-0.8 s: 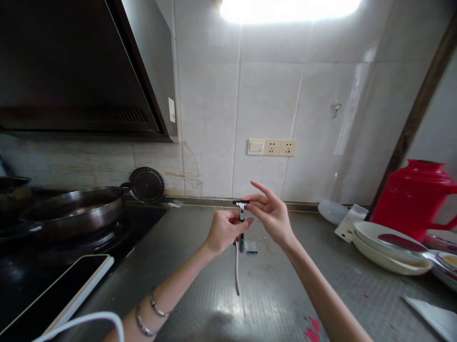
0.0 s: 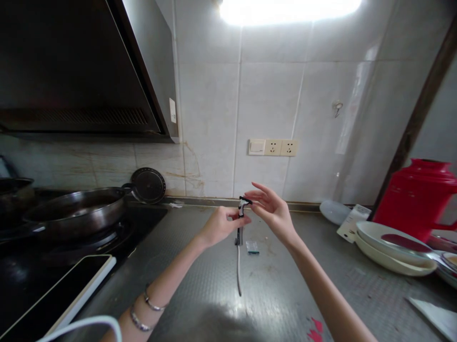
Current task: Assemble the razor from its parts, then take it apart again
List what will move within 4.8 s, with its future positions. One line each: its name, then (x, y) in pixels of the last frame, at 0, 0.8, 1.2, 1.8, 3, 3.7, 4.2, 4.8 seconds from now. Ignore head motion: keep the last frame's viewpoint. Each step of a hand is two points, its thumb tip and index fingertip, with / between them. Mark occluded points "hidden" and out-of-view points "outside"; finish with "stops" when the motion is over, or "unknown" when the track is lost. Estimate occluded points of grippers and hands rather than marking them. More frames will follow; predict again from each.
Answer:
black and silver razor: (241, 219) (222, 216) (222, 244) (218, 249) (227, 258) stops
teal razor cartridge: hidden (223, 231) (223, 231) (223, 231) (225, 232) (229, 228) (250, 238) (252, 241)
left hand: (250, 219)/(249, 222) (236, 206)/(244, 216) (208, 199)/(210, 204) (207, 201)/(209, 207) (222, 230)/(222, 227) (226, 229)/(226, 231) (246, 241)/(247, 241) (244, 244)/(244, 235)
right hand: (253, 204)/(253, 185) (229, 221)/(225, 220) (232, 247)/(231, 252) (228, 252)/(228, 250) (266, 241)/(263, 244) (265, 237)/(260, 234) (255, 238)/(253, 238) (258, 243)/(256, 244)

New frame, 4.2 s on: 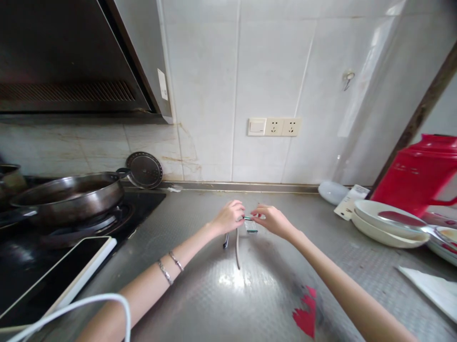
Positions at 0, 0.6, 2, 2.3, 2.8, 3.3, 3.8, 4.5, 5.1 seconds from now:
black and silver razor: (226, 239) (226, 239) (226, 239) (226, 239) (222, 238) (228, 232) (309, 243) (334, 255) (334, 255)
white toothbrush: (237, 246) (237, 246) (237, 246) (237, 246) (237, 246) (237, 246) (237, 246) (244, 245) (293, 251)
teal razor cartridge: (248, 218) (250, 221) (250, 228) stops
left hand: (244, 220)/(245, 221) (242, 223)/(243, 216) (224, 219)/(223, 220) (222, 222)/(219, 227) (210, 217)/(208, 226) (212, 219)/(211, 226) (242, 236)/(233, 240) (243, 237)/(239, 239) (283, 240)/(276, 241)
right hand: (253, 218)/(251, 217) (256, 222)/(254, 223) (257, 225)/(255, 224) (247, 226)/(249, 229) (226, 235)/(226, 230) (233, 227)/(233, 223) (300, 233)/(301, 237) (307, 231)/(308, 235) (278, 234)/(284, 247)

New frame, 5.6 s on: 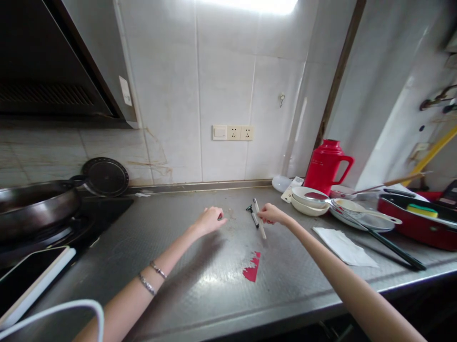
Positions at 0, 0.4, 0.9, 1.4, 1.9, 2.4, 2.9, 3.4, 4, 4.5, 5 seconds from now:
teal razor cartridge: (217, 218) (218, 218) (217, 218) (217, 218) (217, 218) (232, 223) (248, 210) (270, 215) stops
clear plastic case with spare cartridge: (216, 219) (217, 219) (217, 219) (217, 219) (217, 218) (232, 224) (248, 211) (270, 216) stops
left hand: (227, 219)/(223, 220) (212, 225)/(214, 217) (216, 226)/(216, 216) (215, 224)/(217, 213) (214, 223)/(215, 210) (230, 231)/(230, 207) (221, 224)/(219, 207) (184, 216)/(183, 211) (187, 220)/(185, 214) stops
right hand: (258, 216)/(263, 221) (265, 217)/(269, 222) (262, 217)/(264, 220) (262, 217)/(265, 222) (260, 214)/(264, 219) (242, 233)/(233, 214) (252, 219)/(246, 208) (275, 221)/(269, 212) (266, 206)/(262, 198) (232, 211)/(229, 212) (234, 216)/(233, 216)

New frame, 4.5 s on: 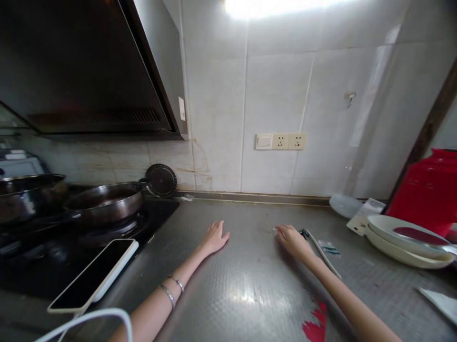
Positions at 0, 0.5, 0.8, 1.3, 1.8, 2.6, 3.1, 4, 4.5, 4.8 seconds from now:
black and silver razor: (306, 237) (306, 237) (306, 237) (306, 237) (306, 237) (306, 237) (308, 247) (284, 227) (262, 229) (257, 229)
left hand: (228, 233)/(224, 223) (227, 232)/(225, 225) (227, 234)/(225, 225) (227, 234)/(226, 228) (227, 234)/(226, 228) (227, 233)/(226, 228) (227, 233)/(226, 228) (245, 224)/(244, 228) (267, 229)/(261, 241) (265, 232)/(256, 243)
right hand: (279, 232)/(275, 231) (281, 238)/(278, 236) (280, 239)/(278, 237) (280, 239)/(278, 237) (282, 238)/(278, 235) (314, 249)/(324, 259) (314, 254)/(320, 259) (287, 237)/(292, 244) (269, 242)/(269, 244) (262, 245)/(264, 244)

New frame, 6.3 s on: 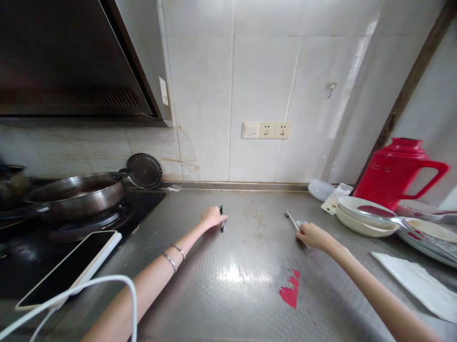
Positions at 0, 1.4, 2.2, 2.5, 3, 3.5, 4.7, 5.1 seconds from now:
white toothbrush: (297, 228) (234, 222) stops
teal razor cartridge: (306, 227) (306, 227) (307, 226) (305, 225) (302, 223) (253, 217) (245, 219) (244, 220)
clear plastic case with spare cartridge: (301, 224) (301, 224) (306, 226) (305, 225) (302, 224) (253, 219) (245, 220) (244, 220)
left hand: (227, 217)/(219, 220) (225, 219)/(222, 221) (217, 212)/(212, 221) (211, 213)/(207, 220) (208, 211)/(206, 218) (207, 212)/(206, 219) stops
right hand: (297, 232)/(301, 239) (234, 226)/(238, 229) (317, 231)/(304, 217) (315, 233)/(300, 216) (310, 229)/(299, 213) (261, 223)/(251, 207) (252, 225)/(243, 212) (255, 217)/(250, 208)

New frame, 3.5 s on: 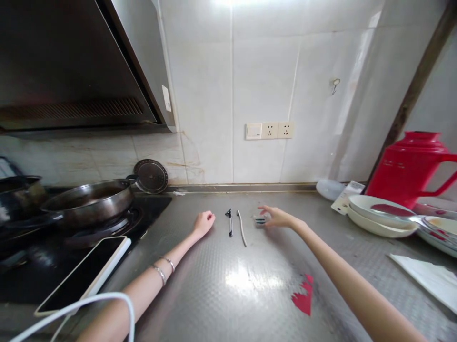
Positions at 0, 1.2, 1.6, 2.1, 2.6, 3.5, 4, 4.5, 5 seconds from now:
black and silver razor: (230, 222) (230, 222) (230, 222) (230, 222) (230, 222) (230, 222) (231, 224) (227, 219) (222, 208)
left hand: (213, 215)/(212, 222) (216, 219)/(215, 224) (214, 218)/(214, 223) (210, 220)/(211, 217) (211, 220)/(213, 219) (217, 215)/(217, 217) (237, 219)/(230, 218) (231, 215)/(227, 219) (226, 202)/(226, 205)
right hand: (269, 225)/(258, 209) (260, 228)/(250, 215) (263, 219)/(257, 210) (286, 219)/(286, 215) stops

